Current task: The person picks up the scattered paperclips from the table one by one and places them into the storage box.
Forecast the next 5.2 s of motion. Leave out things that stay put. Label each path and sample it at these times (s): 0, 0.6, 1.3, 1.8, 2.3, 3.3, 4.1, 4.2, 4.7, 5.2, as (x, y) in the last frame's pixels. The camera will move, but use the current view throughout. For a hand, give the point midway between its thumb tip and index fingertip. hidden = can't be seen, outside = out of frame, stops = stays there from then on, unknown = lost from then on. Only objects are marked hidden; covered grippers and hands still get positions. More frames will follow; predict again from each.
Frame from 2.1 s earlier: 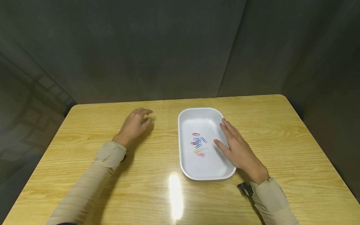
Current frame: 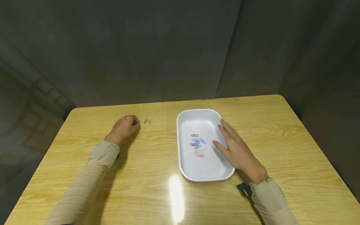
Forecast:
white paperclip: hidden (140, 123) (145, 121) (152, 123) (158, 125) (169, 124) (184, 128) (187, 128) (196, 137) (203, 142)
left hand: (139, 125) (140, 126) (145, 123) (152, 124) (158, 125) (172, 125) (186, 129) (188, 130) (198, 138) (205, 145)

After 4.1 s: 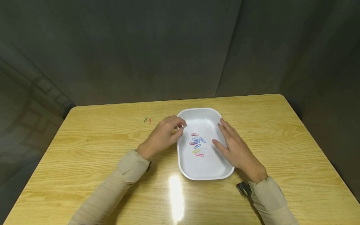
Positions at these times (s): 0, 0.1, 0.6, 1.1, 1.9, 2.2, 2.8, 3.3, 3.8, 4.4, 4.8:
white paperclip: (183, 127) (186, 128) (196, 136) (202, 141) (203, 147) (204, 150) stops
left hand: (186, 128) (188, 129) (197, 137) (204, 144) (206, 150) (206, 151) (206, 148) (205, 144) (196, 135) (184, 124) (176, 121)

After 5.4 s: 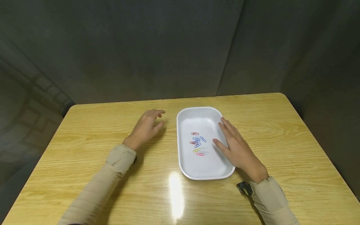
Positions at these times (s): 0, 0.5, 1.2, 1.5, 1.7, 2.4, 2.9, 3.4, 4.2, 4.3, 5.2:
green paperclip: hidden hidden hidden (145, 118) (145, 119) (145, 119) (146, 120) (146, 121) (149, 121) (150, 121) (161, 122)
left hand: (165, 117) (157, 115) (150, 116) (148, 119) (147, 120) (146, 121) (145, 122) (146, 122) (150, 122) (151, 121) (161, 122)

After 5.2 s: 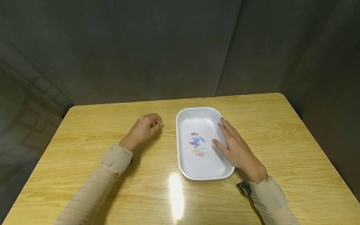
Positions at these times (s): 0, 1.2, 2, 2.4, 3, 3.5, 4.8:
green paperclip: (160, 122) (176, 123) (189, 127) (194, 131) (202, 138) (202, 142) (203, 147)
left hand: (160, 123) (178, 125) (190, 129) (196, 133) (203, 140) (204, 142) (199, 134)

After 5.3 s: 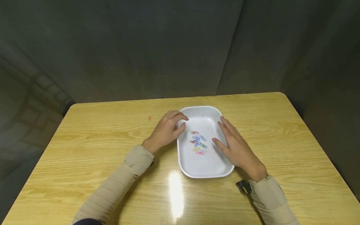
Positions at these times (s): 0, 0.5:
left hand: (188, 122) (178, 118)

